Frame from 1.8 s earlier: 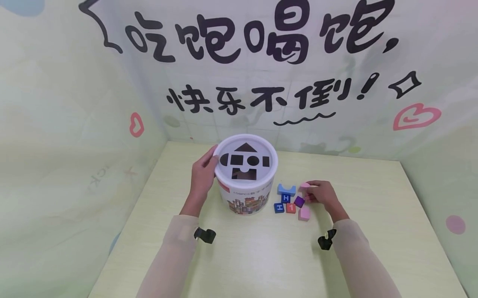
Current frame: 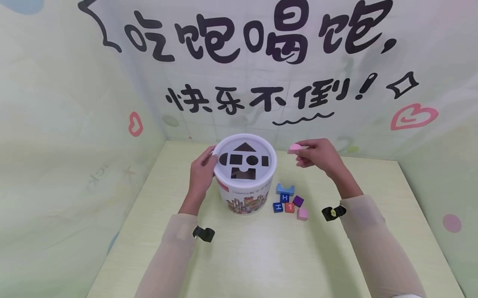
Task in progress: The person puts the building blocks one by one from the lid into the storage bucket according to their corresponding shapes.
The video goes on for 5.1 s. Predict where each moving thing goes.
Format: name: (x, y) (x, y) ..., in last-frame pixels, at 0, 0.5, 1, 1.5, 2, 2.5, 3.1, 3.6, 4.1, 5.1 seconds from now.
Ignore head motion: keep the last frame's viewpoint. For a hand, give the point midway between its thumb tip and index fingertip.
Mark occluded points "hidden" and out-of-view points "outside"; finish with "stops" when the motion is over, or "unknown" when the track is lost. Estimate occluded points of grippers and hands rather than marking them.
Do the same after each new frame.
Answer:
pink semicircle block: (295, 149) (287, 147) (281, 147) (272, 147) (257, 146) (242, 150) (230, 153) (224, 155) (222, 155) hidden
right hand: (287, 150) (279, 149) (273, 148) (264, 148) (251, 147) (236, 151) (223, 153) (218, 155) stops

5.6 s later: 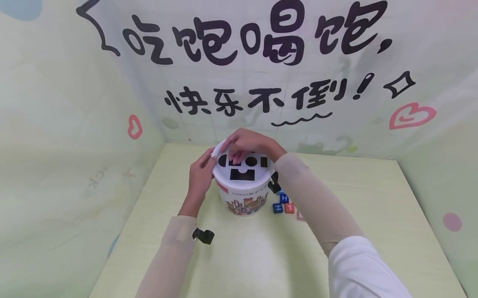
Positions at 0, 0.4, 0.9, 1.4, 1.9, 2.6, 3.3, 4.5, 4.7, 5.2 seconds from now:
right hand: (219, 153) (229, 149) (242, 146) (252, 145) (262, 147) (274, 154) (282, 166) (287, 183) (286, 184) (284, 189)

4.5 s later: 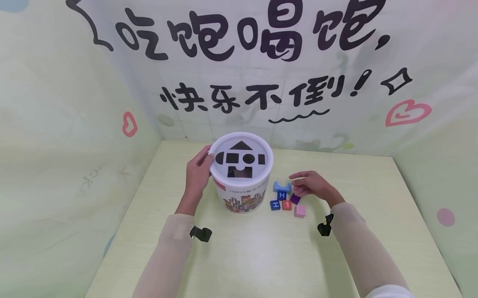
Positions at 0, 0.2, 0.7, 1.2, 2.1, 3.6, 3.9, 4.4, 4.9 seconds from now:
light blue arch block: (282, 188) (282, 188) (282, 188) (283, 187) (286, 182) (288, 163) (287, 160) (285, 155) (280, 154)
right hand: (284, 180) (283, 181) (282, 187) (282, 188) (285, 181) (287, 162) (287, 160) (286, 154) (281, 153)

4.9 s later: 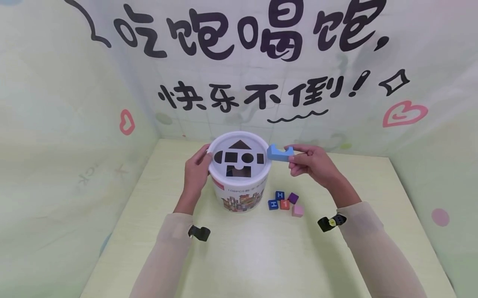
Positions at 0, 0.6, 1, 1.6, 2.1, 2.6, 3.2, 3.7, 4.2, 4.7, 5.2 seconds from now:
light blue arch block: (280, 154) (264, 160) (260, 163) (249, 164) (243, 166) (240, 167) (238, 169) stops
right hand: (280, 152) (265, 158) (261, 163) (249, 162) (244, 163) (241, 164) (239, 164) stops

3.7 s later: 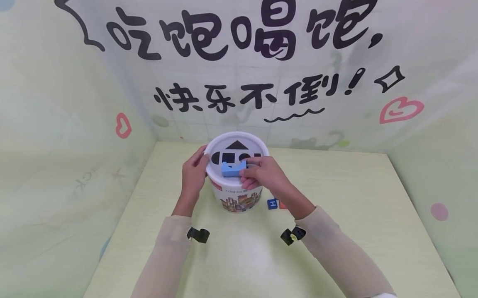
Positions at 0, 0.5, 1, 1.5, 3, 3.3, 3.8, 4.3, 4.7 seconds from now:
right hand: (234, 166) (234, 167) (235, 167) (234, 167) (238, 166) (244, 164) (258, 164) (269, 166) (277, 171)

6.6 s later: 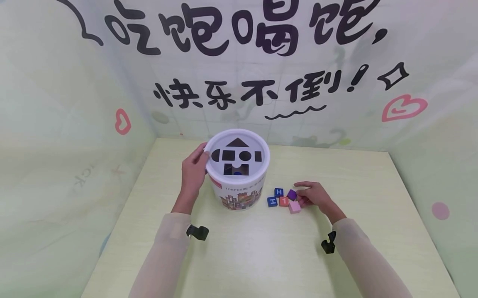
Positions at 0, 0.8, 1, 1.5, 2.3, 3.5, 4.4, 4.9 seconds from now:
purple cube block: (292, 195) (292, 195) (292, 194) (293, 193) (297, 188) (291, 167) (281, 156) (267, 154)
right hand: (289, 188) (283, 194) (283, 194) (284, 193) (288, 188) (282, 167) (271, 158) (257, 156)

